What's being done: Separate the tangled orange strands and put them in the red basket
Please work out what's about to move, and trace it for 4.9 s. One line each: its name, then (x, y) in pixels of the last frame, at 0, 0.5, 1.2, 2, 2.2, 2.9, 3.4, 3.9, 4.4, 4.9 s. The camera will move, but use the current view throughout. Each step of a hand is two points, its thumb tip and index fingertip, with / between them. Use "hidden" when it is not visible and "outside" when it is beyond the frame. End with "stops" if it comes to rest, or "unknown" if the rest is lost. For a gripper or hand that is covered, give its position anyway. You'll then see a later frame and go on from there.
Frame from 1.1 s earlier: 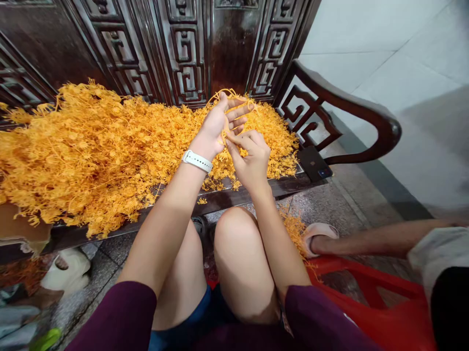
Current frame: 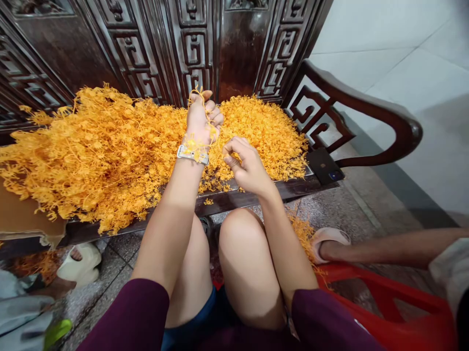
orange branching plastic sprig: (205, 115) (171, 101) (226, 94) (229, 86) (196, 91) (246, 89) (198, 80) (225, 87) (192, 83) (242, 85)
left hand: (199, 71)/(210, 95) (150, 82)/(171, 93) (226, 65)/(236, 89) (259, 90)/(245, 106) (232, 87)/(219, 104) (252, 113)/(238, 120) (223, 84)/(212, 104) (246, 104)/(235, 115) (218, 78)/(204, 109) (282, 108)/(248, 126)
right hand: (226, 156)/(229, 160) (236, 170)/(236, 170) (232, 146)/(233, 145) (264, 137)/(268, 139) (247, 182)/(242, 180) (244, 147)/(252, 160) (262, 118)/(241, 133) (235, 143)/(239, 162) (285, 109)/(252, 125) (253, 131)/(262, 150)

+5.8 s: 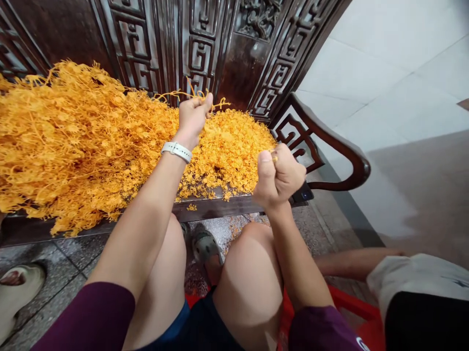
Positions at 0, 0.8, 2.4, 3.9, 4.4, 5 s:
orange branching plastic sprig: (193, 98) (241, 95) (236, 98) hidden (218, 101) (185, 96)
left hand: (218, 89)/(209, 111) (260, 107)/(243, 127) (245, 114)/(241, 129) unknown
right hand: (262, 154)/(268, 180) (243, 139)/(238, 150) (237, 140)/(236, 159) (228, 143)/(232, 147) (220, 153)/(228, 167) (250, 137)/(239, 143)

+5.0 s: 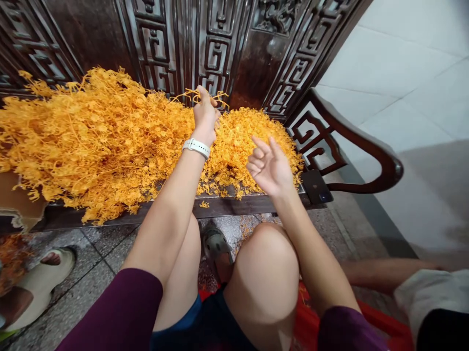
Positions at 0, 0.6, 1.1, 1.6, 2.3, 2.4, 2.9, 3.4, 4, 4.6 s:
orange branching plastic sprig: (202, 97) (234, 99) (255, 123) (252, 121) (252, 120) (247, 119) (216, 100) (233, 108) (210, 102) (229, 116)
left hand: (209, 72)/(219, 101) (258, 92)/(253, 118) (286, 122)/(277, 124) (274, 134)/(267, 124) (263, 132)/(259, 120) (255, 126)/(249, 114) (240, 101)/(230, 99) (253, 125)/(248, 109) (228, 107)/(223, 104) (244, 128)/(243, 120)
right hand: (268, 135)/(255, 142) (261, 137)/(257, 143) (276, 139)/(269, 151) (262, 154)/(267, 163) (260, 162)/(268, 173) (251, 170)/(261, 181) (268, 137)/(256, 159) (254, 143)/(252, 157) (255, 133)/(236, 146) (241, 149)/(246, 158)

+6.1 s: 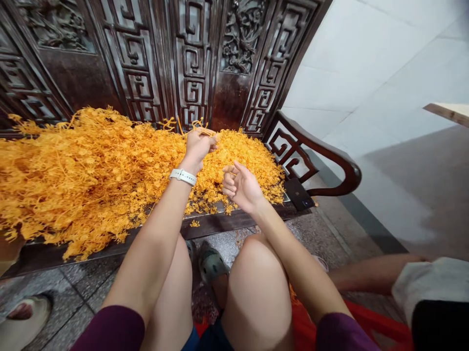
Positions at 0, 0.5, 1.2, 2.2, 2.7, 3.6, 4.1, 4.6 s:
orange branching plastic sprig: (198, 132) (212, 140) (206, 145) (263, 220) hidden hidden hidden hidden
orange branching plastic sprig: hidden hidden hidden hidden hidden (122, 189) (139, 133) (141, 48)
left hand: (218, 138)/(214, 134) (224, 147)/(221, 143) (213, 154)/(217, 151) (256, 195)/(254, 191) (200, 202)/(199, 198) (132, 200)/(131, 201) (127, 114)/(129, 118) outside
right hand: (234, 156)/(226, 166) (219, 173)/(219, 183) (238, 158)/(228, 160) (254, 261)/(258, 269) (225, 268)/(224, 276) (260, 274)/(251, 280) (241, 274)/(238, 287) (233, 264)/(230, 273)

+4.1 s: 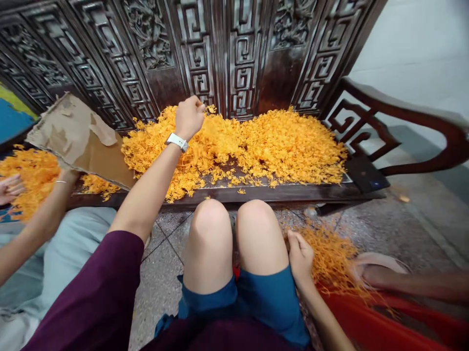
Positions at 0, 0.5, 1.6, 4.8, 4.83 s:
orange branching plastic sprig: (208, 119) (214, 58) (212, 133) (290, 129) (289, 137)
left hand: (203, 106)/(203, 109) (208, 23)/(216, 24) (216, 100)/(213, 113) (305, 133)/(301, 124) (302, 136)/(297, 128)
right hand: (285, 230)/(282, 242) (278, 226)/(274, 234) (218, 167)/(222, 158) (268, 142)/(266, 142) (269, 143)/(266, 144)

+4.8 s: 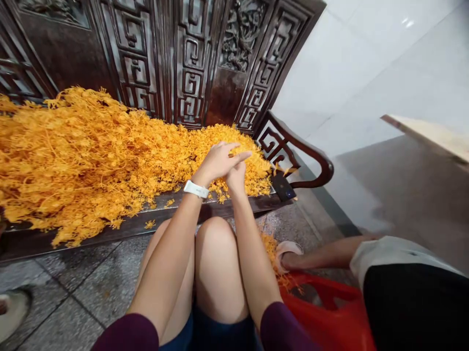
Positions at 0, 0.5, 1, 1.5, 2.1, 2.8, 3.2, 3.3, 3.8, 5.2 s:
orange branching plastic sprig: (238, 154) (205, 135) (196, 135) (179, 121) (208, 120) (201, 119) (198, 121) (192, 120) (191, 122) (171, 132)
left hand: (250, 156)/(245, 146) (217, 131)/(212, 136) (210, 126)/(206, 130) (184, 112)/(186, 117) (211, 120)/(208, 130) (209, 122)/(206, 133) (196, 122)/(198, 128) (193, 117)/(195, 124) (191, 114)/(196, 113) (163, 121)/(167, 108)
right hand: (219, 157)/(215, 157) (217, 155)/(215, 159) (220, 160)/(221, 164) (223, 167)/(225, 168) (226, 151)/(235, 146) (239, 123)/(234, 136) (228, 143)/(221, 150) (230, 142)/(222, 149) (199, 162)/(204, 151) (186, 169)/(188, 168)

